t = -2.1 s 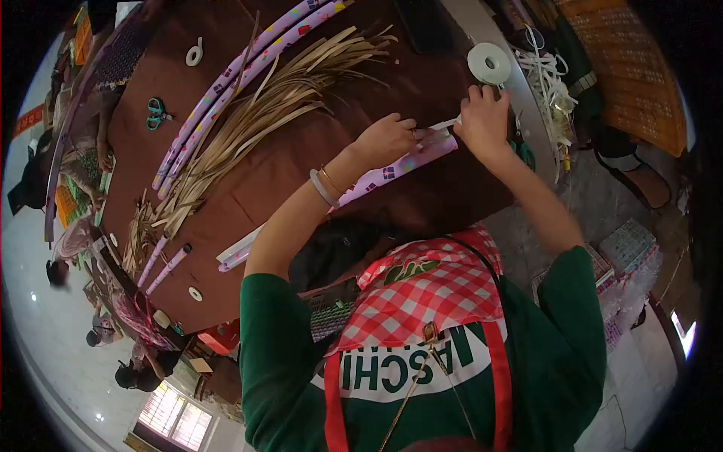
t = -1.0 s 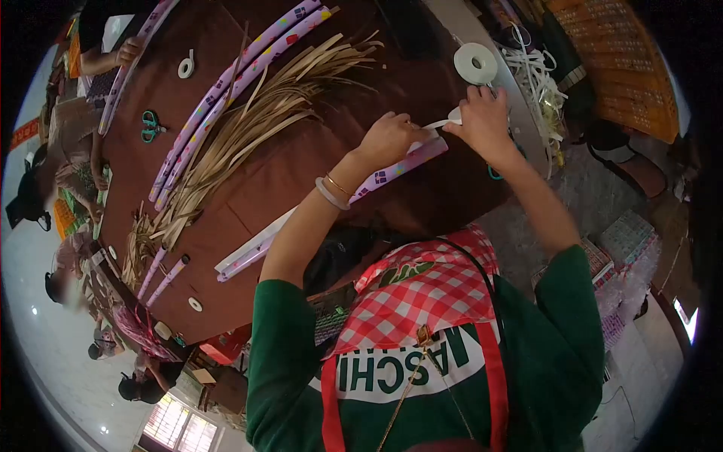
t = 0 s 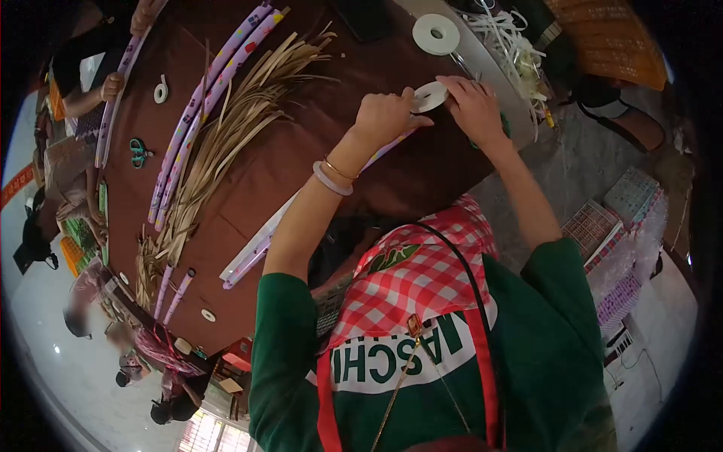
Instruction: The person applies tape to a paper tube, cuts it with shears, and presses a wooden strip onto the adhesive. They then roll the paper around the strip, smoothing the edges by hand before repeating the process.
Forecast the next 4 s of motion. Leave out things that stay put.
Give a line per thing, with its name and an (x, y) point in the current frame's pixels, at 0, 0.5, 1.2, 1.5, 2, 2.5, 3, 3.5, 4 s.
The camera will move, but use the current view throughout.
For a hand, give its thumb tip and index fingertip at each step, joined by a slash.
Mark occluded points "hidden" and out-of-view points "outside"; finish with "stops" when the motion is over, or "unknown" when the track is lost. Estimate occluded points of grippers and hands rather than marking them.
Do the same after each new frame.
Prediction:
purple patterned paper tube: (316, 192) (326, 196) (326, 196) (326, 196) (326, 196) (326, 196) (326, 196) (298, 213) (295, 210)
white tape roll: (428, 97) (420, 81) (418, 81) (418, 81) (417, 81) (419, 82) (422, 62) (421, 88) (421, 88)
teal-handled shears: (499, 127) (482, 117) (450, 127) (446, 121) (440, 119) (440, 124) (464, 123) (479, 121) (483, 118)
left hand: (430, 121)/(405, 99) (418, 94)/(394, 94) (418, 95)/(396, 94) (420, 94)/(395, 97) (413, 93)/(398, 94) (417, 94)/(395, 96) (412, 84)/(397, 75) (387, 185)/(380, 162) (271, 297)/(264, 304)
right hand: (449, 98)/(442, 79) (482, 131)/(499, 111) (459, 134)/(457, 112) (452, 127)/(450, 107) (450, 127)/(447, 106) (447, 129)/(443, 111) (470, 140)/(472, 114) (457, 152)/(457, 134) (441, 143)/(443, 134)

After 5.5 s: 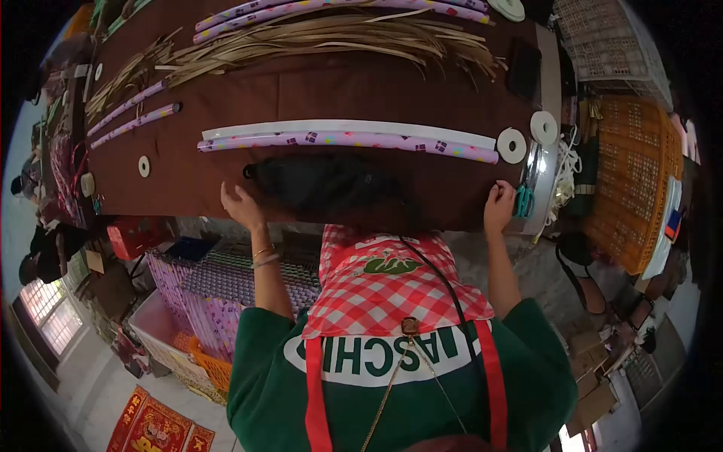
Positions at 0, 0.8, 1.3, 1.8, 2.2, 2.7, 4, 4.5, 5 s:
purple patterned paper tube: (350, 136) (339, 136) (334, 136) (329, 136) (317, 136) (330, 134) (343, 135) (362, 130) (358, 131)
white tape roll: (512, 146) (512, 146) (512, 146) (512, 146) (512, 146) (512, 146) (512, 146) (517, 140) (547, 130)
left hand: (238, 183)/(226, 180) (350, 122)/(341, 114) (322, 123)/(314, 110) (265, 130)/(250, 117) (222, 136)/(203, 128) (190, 137)/(186, 137) (207, 133)/(201, 133) stops
right hand: (499, 186)/(501, 183) (367, 121)/(374, 123) (369, 122)/(375, 122) (370, 123)/(375, 123) (370, 123)/(375, 121) (372, 121)/(376, 120) (499, 139)/(498, 142) (506, 151)/(519, 148) (534, 135)/(545, 132)

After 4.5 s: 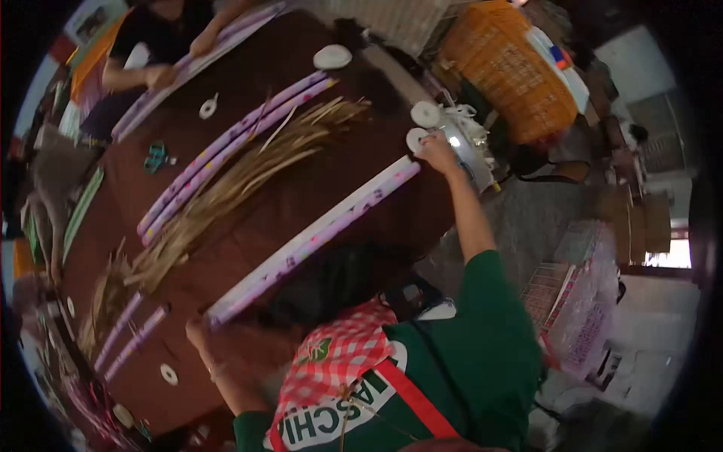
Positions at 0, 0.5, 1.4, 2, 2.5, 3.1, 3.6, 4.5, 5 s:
purple patterned paper tube: (316, 234) (315, 236) (276, 270) (273, 274) (275, 272) (282, 267) (292, 259) stops
white tape roll: (417, 140) (427, 114) stops
white tape backing strip: hidden hidden hidden hidden (199, 325) (204, 318) (345, 200) (396, 164) (396, 164)
left hand: (206, 317)/(201, 321) (205, 314)/(201, 319) (204, 318)/(201, 314) (206, 321)/(199, 314) (207, 320)/(200, 314) (207, 320)/(201, 315) (204, 322)/(199, 317) (259, 263)/(258, 257) (275, 258)/(275, 253)
right hand: (417, 155)/(422, 144) (423, 126)/(428, 116) (209, 309)/(206, 306) (207, 313)/(206, 312) (206, 316)/(207, 312) (214, 303)/(216, 297) (432, 137)/(438, 138) (294, 229)/(291, 226) (304, 238)/(297, 233)

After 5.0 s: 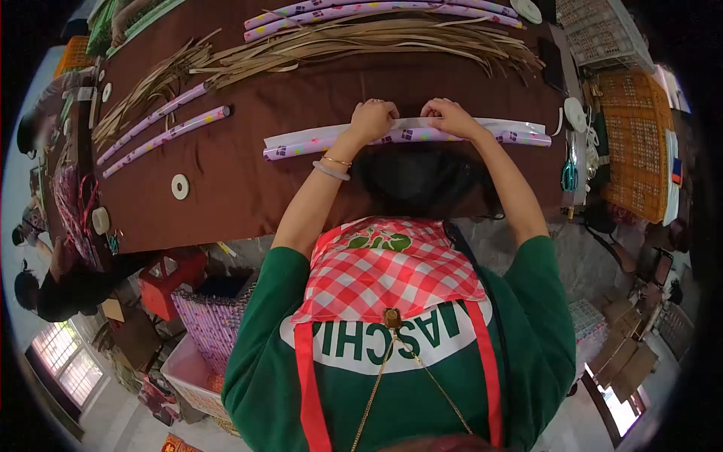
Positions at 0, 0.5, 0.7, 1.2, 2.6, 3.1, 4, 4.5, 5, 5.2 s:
left hand: (390, 122)/(393, 118) (389, 122)/(393, 117) (391, 122)/(394, 116) (390, 121)/(399, 118) (385, 120)/(394, 113) (386, 120)/(393, 110) (387, 123)/(392, 110) (387, 123)/(387, 107) (365, 68)/(364, 66) (362, 114)/(359, 99)
right hand: (431, 123)/(426, 115) (430, 125)/(426, 120) (430, 125)/(428, 120) (431, 125)/(429, 118) (474, 126)/(466, 115) (474, 124)/(467, 120) (498, 119)/(493, 115) (449, 146)/(447, 129) stops

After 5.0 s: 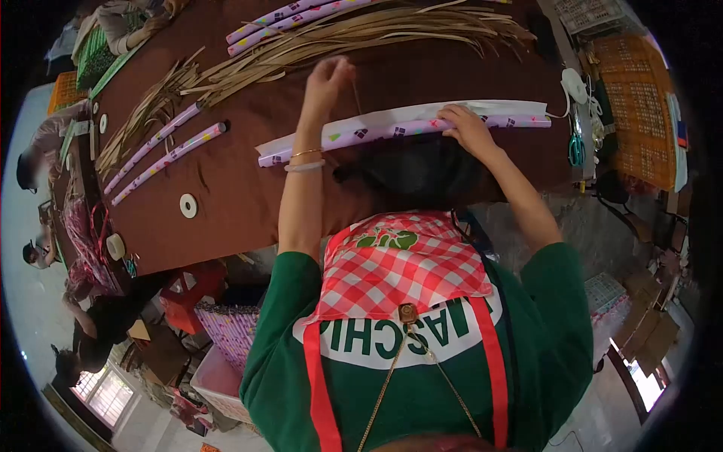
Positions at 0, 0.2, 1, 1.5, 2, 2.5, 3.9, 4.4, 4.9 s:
purple patterned paper tube: (404, 125) (403, 124) (401, 126) (402, 125) (423, 123) (431, 123) (419, 121) (430, 120) (433, 120)
white tape backing strip: (566, 107) (566, 107) (566, 107) (566, 107) (566, 107) (575, 114) (551, 77) (564, 102) (635, 137)
left hand: (351, 67)/(351, 64) (354, 114)/(349, 99) (342, 148)/(339, 136) stops
right hand: (445, 132)/(441, 114) (445, 131)/(441, 114) (446, 128)/(442, 115) (464, 115)/(463, 106) (530, 104)/(533, 104) (575, 118)/(577, 119) (532, 102)/(536, 103) (564, 112)/(566, 115) (645, 162)/(644, 163)

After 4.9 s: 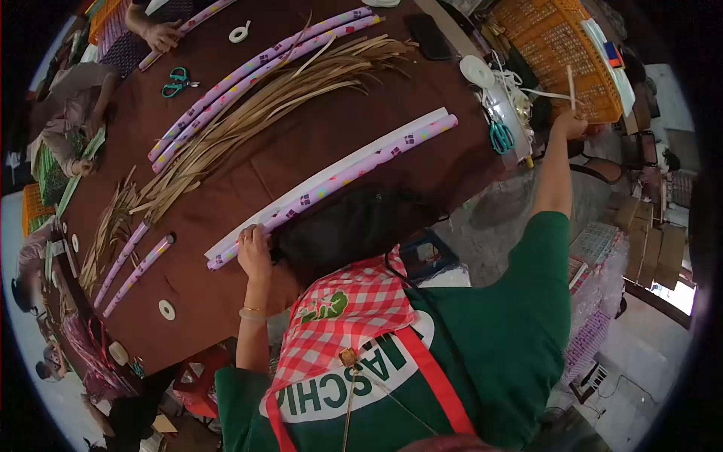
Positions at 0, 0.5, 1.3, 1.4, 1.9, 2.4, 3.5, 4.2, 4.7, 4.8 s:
white tape backing strip: (551, 95) (506, 94) (506, 77) hidden hidden hidden hidden hidden hidden hidden
thin wooden strip: hidden hidden hidden hidden hidden hidden (191, 165) (255, 232) (286, 220) (288, 216)
left hand: (266, 236)/(260, 225) (266, 236)/(261, 225) (266, 236)/(258, 227) (266, 235)/(259, 228) (263, 237)/(257, 229) (266, 245)/(253, 231) (211, 214)/(183, 203) (193, 284)/(194, 276) (188, 291)/(192, 298) (186, 292)/(191, 295)
right hand: (576, 111)/(576, 113) (500, 106)/(505, 104) (500, 80)/(504, 80) (443, 103)/(444, 94) (361, 166)/(355, 150) (259, 138)/(260, 131) (221, 135)/(218, 131) (372, 155)/(386, 157) (445, 128)/(452, 135) (454, 121)/(462, 127)

